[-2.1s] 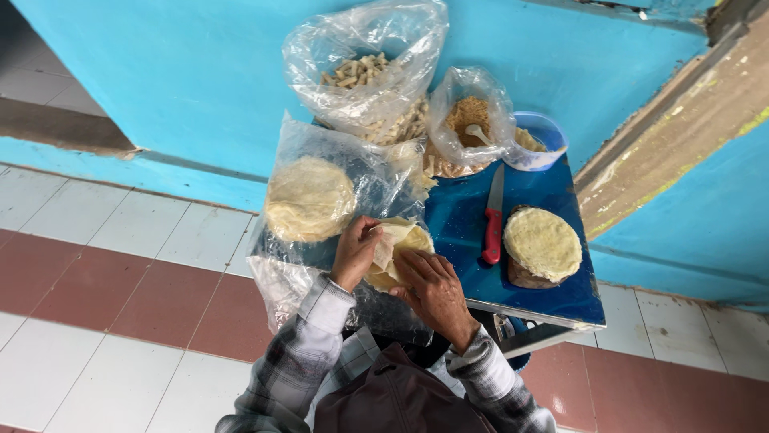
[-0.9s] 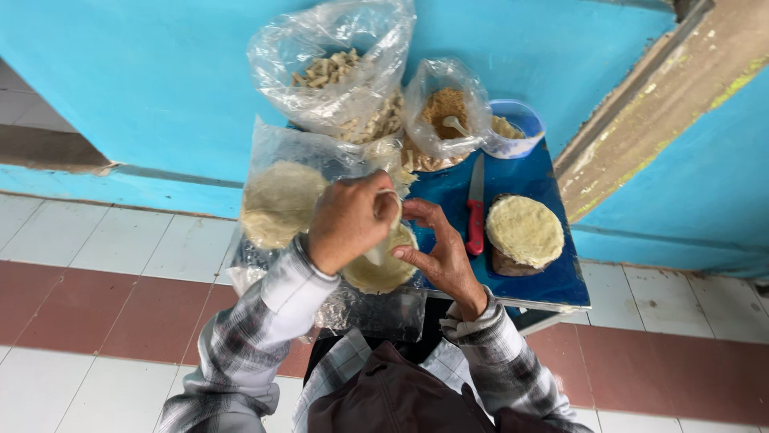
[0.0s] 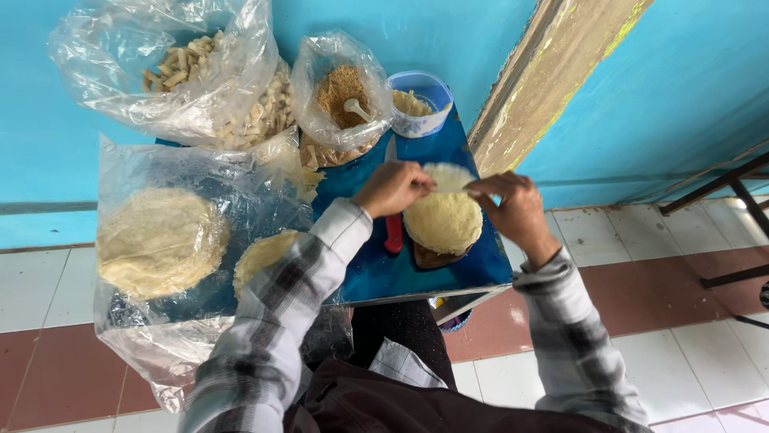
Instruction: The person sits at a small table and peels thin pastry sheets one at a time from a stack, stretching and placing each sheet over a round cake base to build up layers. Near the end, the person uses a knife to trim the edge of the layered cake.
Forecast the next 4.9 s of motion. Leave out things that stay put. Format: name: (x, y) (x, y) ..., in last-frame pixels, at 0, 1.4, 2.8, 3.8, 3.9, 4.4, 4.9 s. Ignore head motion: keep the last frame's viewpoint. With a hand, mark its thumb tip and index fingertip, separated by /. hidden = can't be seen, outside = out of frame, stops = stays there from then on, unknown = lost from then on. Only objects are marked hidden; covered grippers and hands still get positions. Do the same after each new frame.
thin round pastry sheet: (447, 178) (445, 213) (442, 220) stops
thin round pastry sheet: (267, 257) (267, 257) (285, 266) (295, 210) (300, 192) (423, 203) (468, 155)
left hand: (437, 190)/(441, 185) (400, 235)/(406, 227) (289, 317)/(282, 301) (283, 322)/(282, 304) (283, 324)/(281, 306) (392, 230)/(383, 175) (453, 169)/(447, 164)
right hand: (473, 195)/(469, 189) (476, 258)/(459, 237) (290, 243)/(293, 238) (281, 183)/(293, 176) (287, 165)/(297, 161) (436, 180)/(434, 177) (482, 180)/(483, 173)

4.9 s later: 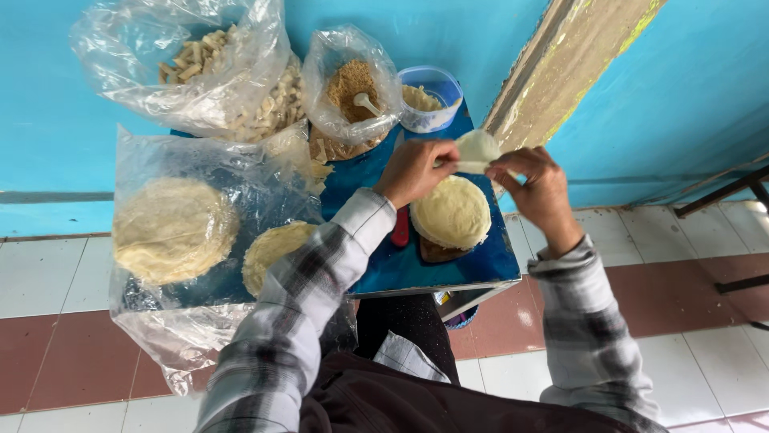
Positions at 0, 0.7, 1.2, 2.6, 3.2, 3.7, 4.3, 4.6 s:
thin round pastry sheet: (476, 152) (453, 207) (449, 208) (439, 207) stops
thin round pastry sheet: (276, 253) (276, 253) (276, 253) (283, 261) (298, 240) (301, 189) (414, 168) (468, 241)
left hand: (460, 165)/(454, 160) (428, 224)/(430, 225) (418, 235)/(409, 229) (300, 312)/(292, 295) (293, 313)/(287, 295) (290, 314)/(286, 296) (327, 249)/(321, 224) (445, 245)/(456, 229)
right hand: (489, 176)/(490, 169) (472, 247)/(465, 234) (476, 251)/(466, 233) (296, 250)/(290, 237) (296, 222)/(303, 217) (297, 155)/(302, 158) (408, 155)/(409, 154) (484, 210)/(479, 203)

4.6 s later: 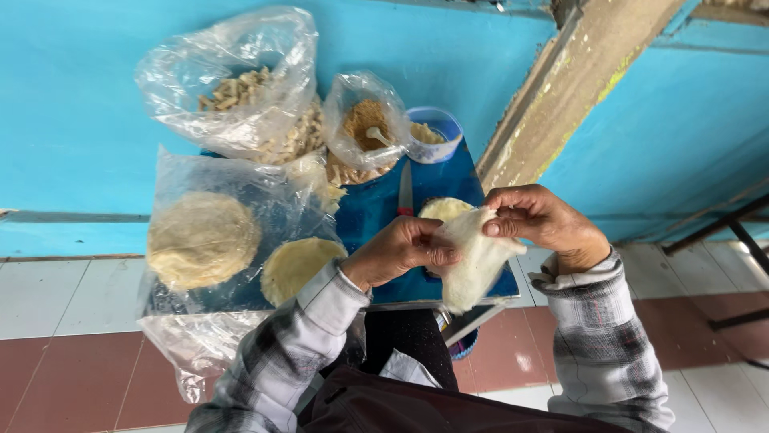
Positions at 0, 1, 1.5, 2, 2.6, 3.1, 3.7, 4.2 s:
thin round pastry sheet: (476, 255) (454, 225) (455, 230) (454, 230) stops
left hand: (456, 257)/(465, 245) (438, 237)/(442, 237) (437, 245)/(438, 247) (412, 265)/(420, 251) (287, 317)/(284, 316) (282, 315)/(276, 304) (304, 297)/(309, 294) (307, 294)/(310, 296)
right hand: (490, 228)/(484, 222) (474, 251)/(469, 241) (482, 263)/(473, 248) (494, 271)/(475, 249) (300, 309)/(302, 294) (304, 305)/(305, 293) (318, 286)/(316, 284) (293, 292)/(300, 278)

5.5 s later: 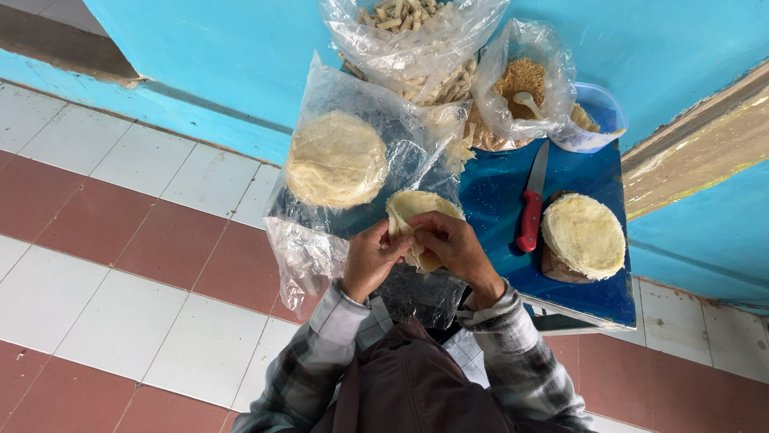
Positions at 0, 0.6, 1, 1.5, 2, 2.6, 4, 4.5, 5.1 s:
thin round pastry sheet: (423, 224) (423, 225) (424, 228) (417, 229) (427, 226) (476, 216) (658, 194) (591, 231) (596, 237)
left hand: (411, 238)/(407, 236) (400, 237)/(399, 241) (401, 238)/(404, 235) (410, 226)/(400, 227) (410, 222)/(410, 220) (401, 225)/(387, 233) (642, 190)/(640, 182) (563, 242)/(565, 244) (569, 230)/(575, 227)
right hand: (416, 238)/(410, 224) (427, 225)/(422, 212) (425, 223)/(431, 217) (424, 209)/(422, 206) (435, 199)/(445, 207) (504, 188)/(506, 192) (679, 211)/(684, 201) (597, 268)/(597, 256) (597, 285)/(595, 259)

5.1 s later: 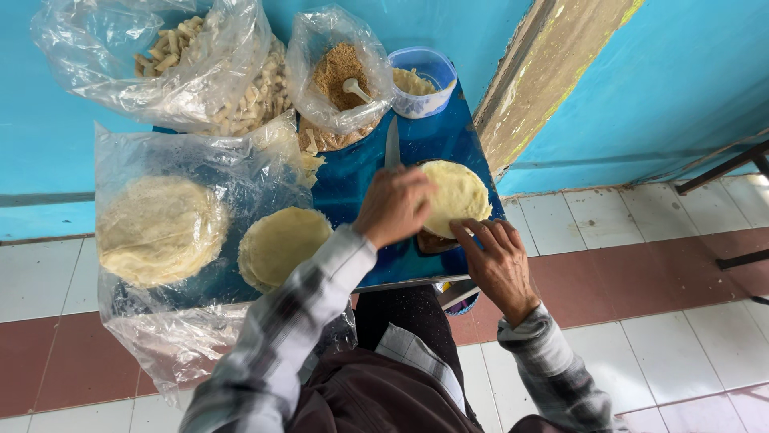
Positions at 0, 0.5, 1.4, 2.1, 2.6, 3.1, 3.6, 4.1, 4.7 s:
thin round pastry sheet: (284, 245) (284, 245) (284, 245) (284, 245) (284, 245) (279, 243) (281, 240) (286, 236) (295, 215)
left hand: (429, 199)/(433, 194) (433, 161)/(438, 150) (444, 204)/(445, 185) (279, 301)/(274, 286) (259, 278)/(245, 278) (259, 283)/(251, 280) (276, 280)/(271, 269) stops
right hand: (468, 243)/(455, 220) (470, 242)/(455, 220) (468, 241)/(457, 220) outside (279, 280)/(280, 266) (283, 268)/(285, 263) (282, 259)/(285, 244) (265, 255)/(281, 245) (285, 198)/(294, 187)

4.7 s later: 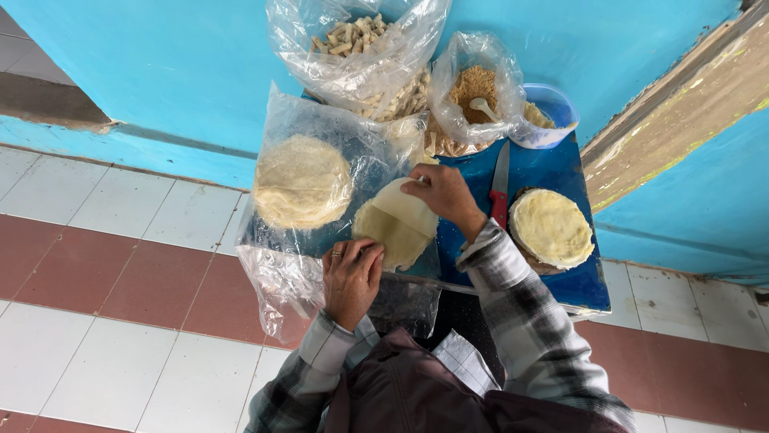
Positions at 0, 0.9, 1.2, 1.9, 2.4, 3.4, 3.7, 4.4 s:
thin round pastry sheet: (405, 207) (539, 217) (569, 258) (574, 177) (553, 219) (551, 227) stops
left hand: (379, 256)/(380, 248) (465, 247)/(457, 210) (557, 245)/(558, 235) (603, 155)/(599, 150) (540, 236)/(541, 237) (516, 266)/(528, 252) (452, 251)/(456, 235) (369, 252)/(370, 243)
right hand: (404, 189)/(412, 182) (558, 200)/(552, 196) (602, 235)/(598, 226) (618, 168)/(615, 164) (571, 251)/(573, 244) (595, 266)/(585, 239) (602, 261)/(594, 238) (578, 225)/(575, 208)

